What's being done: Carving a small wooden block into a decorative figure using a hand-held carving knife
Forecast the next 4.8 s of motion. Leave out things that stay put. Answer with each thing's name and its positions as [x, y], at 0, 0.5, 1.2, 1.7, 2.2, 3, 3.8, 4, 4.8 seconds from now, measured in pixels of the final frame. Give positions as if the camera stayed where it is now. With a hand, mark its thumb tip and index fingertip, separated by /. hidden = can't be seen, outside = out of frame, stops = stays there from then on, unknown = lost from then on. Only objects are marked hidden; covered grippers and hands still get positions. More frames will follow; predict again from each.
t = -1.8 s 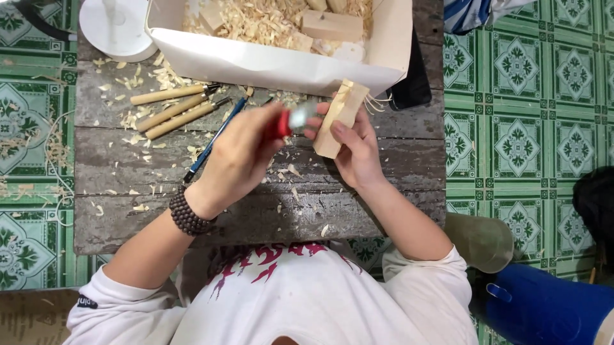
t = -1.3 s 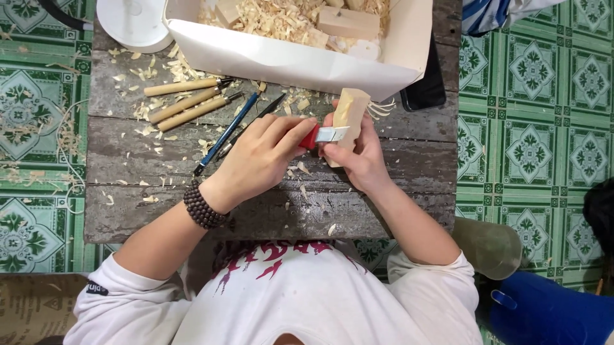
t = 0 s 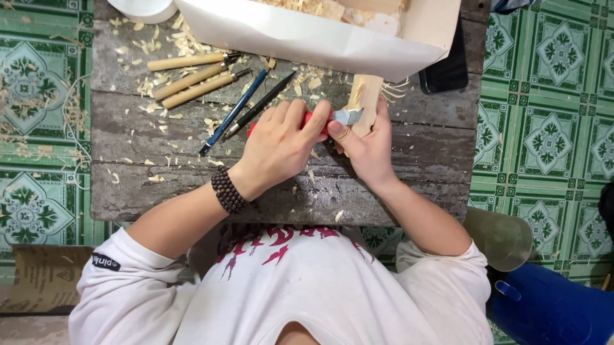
red-handled carving knife: [307, 121] [307, 119] [325, 119] [322, 129] [322, 125] [320, 127] [314, 130] stops
partly carved wooden block: [362, 107] [359, 108] [362, 106] [366, 109] [360, 109] [357, 114] [353, 115] stops
left hand: [327, 130]/[324, 100] [328, 128]/[324, 98] [331, 134]/[328, 100] [314, 144]/[328, 108] [304, 133]/[311, 114] [305, 130]/[307, 123] [304, 125]/[304, 121] [308, 125]/[305, 120] [310, 128]/[303, 115]
right hand: [329, 120]/[353, 101] [332, 111]/[348, 105] [322, 134]/[354, 92] [324, 145]/[366, 99] [313, 143]/[360, 95] [317, 144]/[357, 101] [321, 135]/[340, 103] [318, 133]/[338, 102] [318, 139]/[334, 101]

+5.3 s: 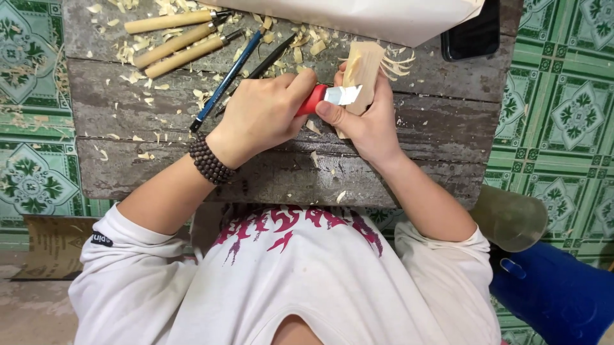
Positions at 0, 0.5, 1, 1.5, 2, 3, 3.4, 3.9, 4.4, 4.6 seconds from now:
red-handled carving knife: [313, 99] [317, 93] [320, 88] [317, 97] [312, 105] [320, 91] [316, 85] [309, 93] [307, 101] [306, 105]
left hand: [305, 103]/[305, 82] [315, 86]/[305, 73] [314, 84]/[308, 75] [311, 96]/[309, 85] [306, 107]/[309, 92] [309, 88]/[308, 80] [306, 83]/[304, 74] [311, 108]/[307, 91] [301, 118]/[300, 98] [298, 117]/[301, 96]
right hand: [320, 107]/[344, 67] [329, 93]/[347, 71] [333, 86]/[350, 73] [319, 111]/[343, 71] [315, 119]/[345, 72] [331, 83]/[350, 73] [329, 77]/[347, 67] [322, 109]/[336, 63] [318, 122]/[331, 71] [317, 117]/[337, 69]

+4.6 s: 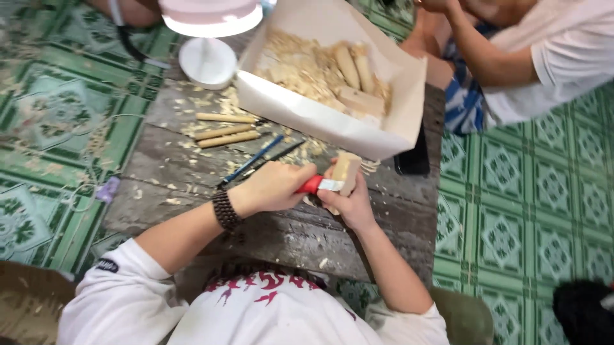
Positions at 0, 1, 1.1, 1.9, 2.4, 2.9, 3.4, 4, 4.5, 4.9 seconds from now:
red-handled carving knife: [310, 185] [310, 182] [312, 180] [312, 175] [312, 169] stops
partly carved wooden block: [343, 176] [343, 171] [345, 169] [342, 165] stops
left hand: [303, 193]/[307, 178] [301, 184]/[304, 171] [303, 181]/[305, 170] [306, 171]/[307, 161] [302, 174]/[307, 161] [304, 160]/[301, 149] [303, 161]/[302, 154] [297, 173]/[303, 161] [302, 162]/[303, 158] [301, 170]/[304, 156]
right hand: [318, 193]/[332, 164] [311, 192]/[338, 166] [311, 193]/[340, 166] [314, 188]/[339, 150] [312, 180]/[340, 149] [311, 171]/[335, 148] [314, 165]/[338, 144] [303, 183]/[338, 150] [304, 177]/[339, 148] [304, 181]/[334, 154]

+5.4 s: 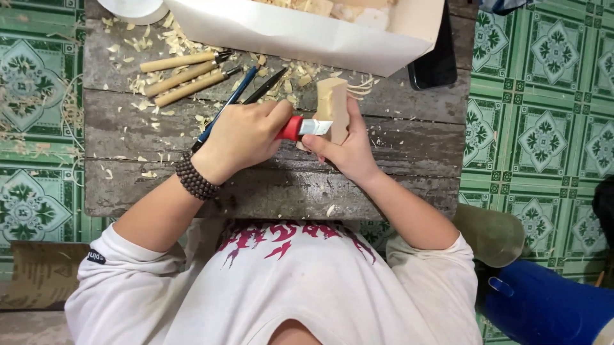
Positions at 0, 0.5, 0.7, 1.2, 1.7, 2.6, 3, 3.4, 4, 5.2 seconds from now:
red-handled carving knife: [291, 127] [294, 124] [296, 124] [298, 124] [294, 125] [299, 131] [301, 131] [302, 132] [304, 128] [294, 125]
left hand: [279, 127]/[281, 115] [281, 124]/[281, 114] [279, 119]/[281, 112] [292, 128]/[288, 114] [291, 134]/[288, 120] [286, 132]/[288, 113] [285, 129]/[292, 109] [300, 139]/[290, 117] [297, 125]/[296, 106] [283, 136]/[288, 109]
right hand: [305, 138]/[327, 98] [309, 126]/[332, 96] [311, 122]/[331, 96] [313, 130]/[329, 98] [318, 135]/[321, 102] [299, 148]/[327, 106] [297, 143]/[325, 115] [295, 151]/[325, 107] [295, 143]/[329, 107] [296, 138]/[321, 102]

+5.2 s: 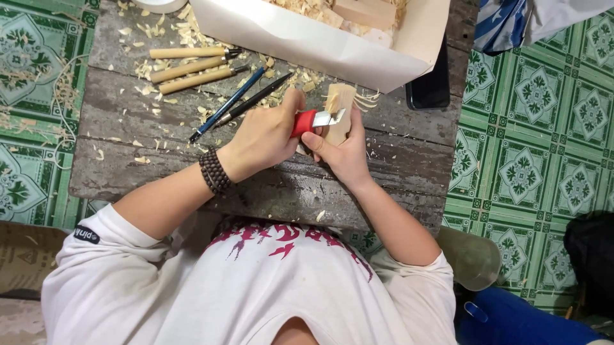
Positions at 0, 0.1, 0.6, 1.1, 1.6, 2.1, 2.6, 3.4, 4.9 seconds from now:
red-handled carving knife: [302, 123] [302, 124] [303, 130] [299, 125] [296, 125] [299, 126] [297, 122] [295, 122] [300, 150]
partly carved wooden block: [338, 117] [337, 116] [340, 123] [342, 121] [343, 121] [341, 120] [337, 122] [339, 119] [350, 115]
left hand: [290, 133]/[299, 106] [293, 134]/[299, 108] [298, 131]/[301, 117] [291, 130]/[292, 117] [288, 131]/[293, 115] [289, 131]/[294, 117] [283, 127]/[292, 110] [289, 128]/[289, 119] [294, 143]/[307, 132]
right hand: [304, 135]/[330, 103] [305, 135]/[327, 103] [319, 137]/[320, 108] [317, 135]/[327, 105] [316, 136]/[330, 103] [311, 142]/[330, 104] [308, 142]/[328, 108] [307, 136]/[331, 111] [331, 118]/[342, 95]

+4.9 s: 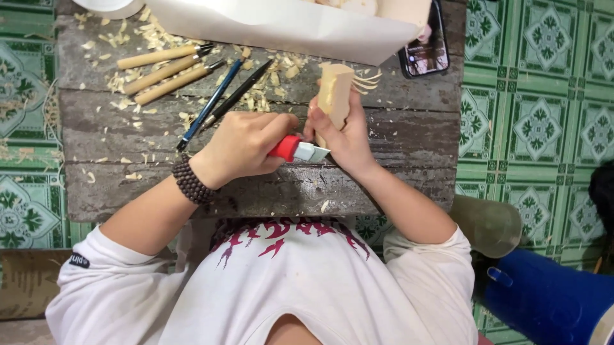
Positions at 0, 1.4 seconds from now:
red-handled carving knife: [285, 148] [278, 120]
partly carved wooden block: [333, 102] [324, 85]
left hand: [278, 141]/[289, 128] [281, 121]/[277, 96]
right hand: [312, 108]/[321, 80] [309, 106]/[319, 66]

